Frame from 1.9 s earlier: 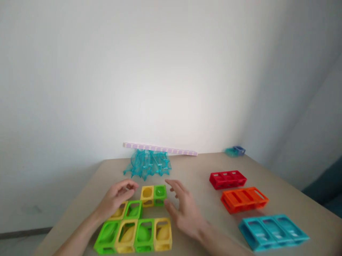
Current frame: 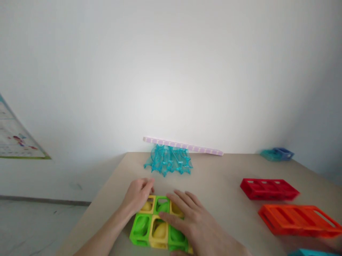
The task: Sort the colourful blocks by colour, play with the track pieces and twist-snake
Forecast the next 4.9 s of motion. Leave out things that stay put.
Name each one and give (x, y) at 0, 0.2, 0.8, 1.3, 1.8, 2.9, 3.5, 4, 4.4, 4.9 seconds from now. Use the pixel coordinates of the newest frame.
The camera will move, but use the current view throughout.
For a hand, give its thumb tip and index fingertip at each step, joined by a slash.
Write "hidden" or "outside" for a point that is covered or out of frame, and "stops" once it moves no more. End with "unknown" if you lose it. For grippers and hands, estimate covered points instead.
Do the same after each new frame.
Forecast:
yellow cube block: (148, 205) (148, 205) (149, 187) (158, 205) (158, 206) (159, 188) (160, 194) (160, 194) (162, 191) (163, 193)
yellow cube block: (176, 208) (176, 208) (176, 208) (177, 204) (180, 201) (174, 198) (177, 203) (182, 197) (184, 192) (180, 199)
green cube block: (185, 207) (186, 207) (186, 208) (188, 205) (195, 205) (188, 196) (175, 187) (187, 183) (199, 199) (195, 203)
left hand: (155, 177)/(154, 192) (157, 180)/(155, 195) (148, 175)/(156, 177) (165, 195)/(169, 197) (162, 193)/(167, 196) (166, 199)/(165, 184) (166, 201)/(167, 190) (164, 197)/(165, 191) (165, 198)/(159, 198) (167, 204)/(156, 186)
right hand: outside/(160, 215) (173, 253)/(159, 213) (179, 216)/(171, 192) (183, 213)/(178, 204) (187, 206)/(184, 202) (187, 217)/(172, 212) (192, 198)/(179, 188) (192, 202)/(185, 200) (187, 194)/(189, 196) (186, 203)/(181, 185)

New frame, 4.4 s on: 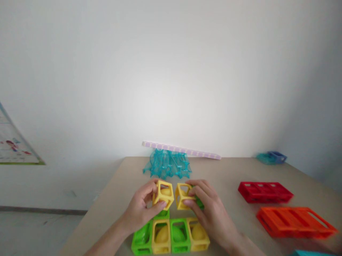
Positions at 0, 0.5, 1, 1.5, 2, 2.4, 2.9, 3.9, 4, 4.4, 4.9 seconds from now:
yellow cube block: (164, 195) (163, 197) (155, 203) (145, 191) (153, 199) (153, 196) (155, 198) (158, 200) stops
yellow cube block: (184, 196) (181, 203) (173, 203) (163, 188) (170, 198) (170, 193) (171, 194) (173, 197) stops
yellow cube block: (161, 236) (161, 236) (161, 236) (161, 236) (161, 236) (161, 236) (160, 235) (158, 238) (158, 238) (156, 229) (158, 240)
green cube block: (199, 203) (196, 206) (190, 202) (188, 197) (183, 211) (180, 207) stops
left hand: (165, 203)/(159, 203) (167, 209)/(156, 191) (167, 212)/(169, 196) (157, 193)/(157, 184) (164, 202)/(164, 190) (165, 194)/(164, 186) (167, 197)/(166, 188) (168, 203)/(168, 192) stops
right hand: (187, 198)/(189, 201) (186, 208)/(181, 189) (187, 208)/(181, 186) (187, 203)/(179, 183) (182, 217)/(173, 202) (166, 255)/(162, 233) (164, 241)/(166, 240) outside outside (153, 240)/(159, 246) (152, 249)/(152, 249)

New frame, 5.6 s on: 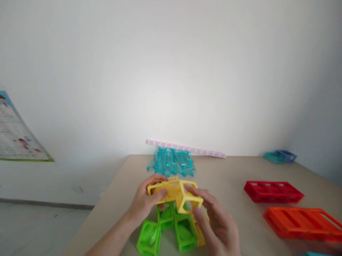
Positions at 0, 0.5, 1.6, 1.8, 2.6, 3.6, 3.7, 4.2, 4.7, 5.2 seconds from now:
yellow cube block: (157, 192) (165, 190) (155, 194) (148, 188) (161, 202) (160, 198) (161, 200) (158, 198) (157, 198) (161, 203)
yellow cube block: (172, 189) (174, 174) (155, 175) (147, 168) (162, 181) (162, 179) (163, 180) (158, 178) (154, 178) (160, 181)
yellow cube block: (189, 197) (194, 179) (169, 174) (159, 167) (179, 185) (178, 182) (180, 181) (175, 177) (171, 177) (178, 181)
yellow cube block: (200, 231) (200, 231) (200, 231) (200, 231) (184, 220) (187, 210) (191, 204) (189, 201) (193, 204) (188, 199)
left hand: (168, 190)/(167, 182) (155, 193)/(172, 176) (156, 182)/(161, 172) (144, 174)/(153, 170) (160, 179)/(167, 176) (164, 179)/(168, 175) (165, 179)/(169, 175) (163, 181)/(165, 168) (161, 183)/(163, 172) (167, 188)/(168, 173)
right hand: (195, 211)/(190, 192) (193, 200)/(195, 177) (190, 219)/(179, 189) (192, 233)/(177, 190) (184, 236)/(176, 193) (181, 215)/(186, 206) (181, 207)/(188, 202) (179, 208)/(187, 193) (189, 211)/(191, 198) (184, 202)/(185, 210)

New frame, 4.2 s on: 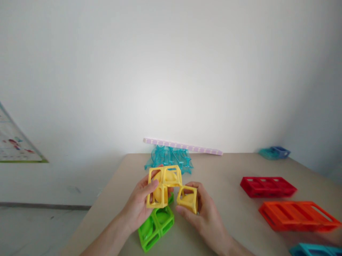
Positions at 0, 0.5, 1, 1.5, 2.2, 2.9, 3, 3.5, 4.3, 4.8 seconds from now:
yellow cube block: (157, 196) (155, 197) (160, 201) (163, 202) (165, 206) (185, 186) (187, 181) (168, 204) (166, 212) (165, 211)
yellow cube block: (156, 176) (152, 176) (158, 180) (160, 181) (166, 184) (187, 168) (192, 165) (169, 185) (165, 198) (164, 195)
yellow cube block: (173, 176) (169, 176) (176, 179) (177, 179) (184, 184) (203, 173) (208, 171) (185, 187) (182, 196) (181, 195)
yellow cube block: (188, 199) (191, 201) (186, 197) (181, 198) (184, 207) (201, 191) (202, 188) (184, 206) (182, 211) (181, 211)
green cube block: (170, 199) (170, 199) (170, 199) (170, 199) (170, 199) (170, 199) (168, 194) (150, 190) (146, 186) (146, 186)
green cube block: (163, 214) (163, 214) (163, 214) (163, 214) (163, 214) (163, 214) (156, 200) (147, 193) (134, 185) (134, 185)
green cube block: (149, 235) (149, 235) (149, 235) (149, 235) (149, 235) (149, 235) (150, 234) (116, 199) stops
green cube block: (164, 220) (164, 220) (164, 220) (164, 220) (164, 220) (164, 220) (165, 216) (148, 209) (130, 202) (130, 202)
square of four yellow cubes: hidden hidden hidden (170, 190) (175, 195) (194, 179) (197, 176) (177, 195) (174, 200) (173, 200)
cluster of four green cubes: hidden hidden hidden hidden hidden (157, 214) (158, 214) (131, 195) stops
left hand: (161, 179)/(163, 167) (159, 181)/(161, 171) (165, 186)/(166, 171) (168, 190)/(166, 168) (170, 197)/(170, 174) (166, 197)/(169, 185) (169, 215)/(173, 185) (145, 197)/(157, 187) (171, 213)/(178, 186) (177, 211)/(171, 174)
right hand: (178, 206)/(185, 191) (187, 208)/(189, 196) (183, 200)/(183, 208) (189, 194)/(186, 202) (186, 196)/(178, 189) (201, 181)/(194, 178) (204, 179)/(198, 176) (184, 197)/(181, 189) (185, 211)/(177, 192) (184, 211)/(177, 195)

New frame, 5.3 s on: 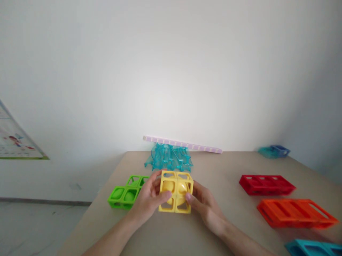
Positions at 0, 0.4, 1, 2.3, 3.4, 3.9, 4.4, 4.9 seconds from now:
yellow cube block: (167, 202) (165, 212) (166, 225) hidden hidden hidden hidden hidden
yellow cube block: (169, 182) (163, 190) (162, 198) hidden hidden hidden hidden hidden
yellow cube block: (184, 183) (179, 190) (180, 196) hidden hidden hidden hidden hidden
yellow cube block: (183, 203) (181, 211) (187, 223) hidden hidden hidden hidden hidden
square of four yellow cubes: (176, 192) (172, 200) (175, 211) (178, 197) (180, 196) (210, 183) (258, 159) (267, 160)
left hand: (171, 191)/(167, 168) (173, 196)/(171, 181) (169, 190)/(172, 187) (175, 196)/(173, 176) (182, 208)/(179, 184) (180, 216)/(180, 188) (179, 216)/(182, 191) (178, 211)/(184, 201)
right hand: (186, 193)/(177, 183) (181, 201)/(174, 189) (189, 201)/(167, 202) (182, 202)/(183, 179) (189, 201)/(182, 180) (209, 191)/(195, 175) (246, 149)/(245, 152) unknown

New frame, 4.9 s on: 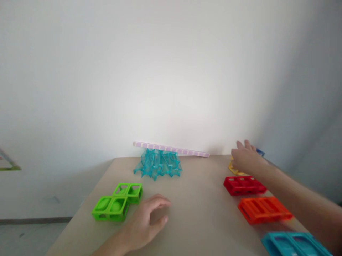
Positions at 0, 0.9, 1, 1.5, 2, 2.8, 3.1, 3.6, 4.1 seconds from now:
cluster of four green cubes: (118, 201) (162, 204) (166, 202) (165, 202) (162, 210) (164, 209) (165, 209) (163, 205) (163, 205)
left hand: (166, 217)/(172, 206) (158, 199)/(153, 180) (163, 215)/(157, 181) (164, 225)/(157, 180) (164, 211)/(161, 188) (164, 206)/(163, 191) (165, 210)/(163, 191) stops

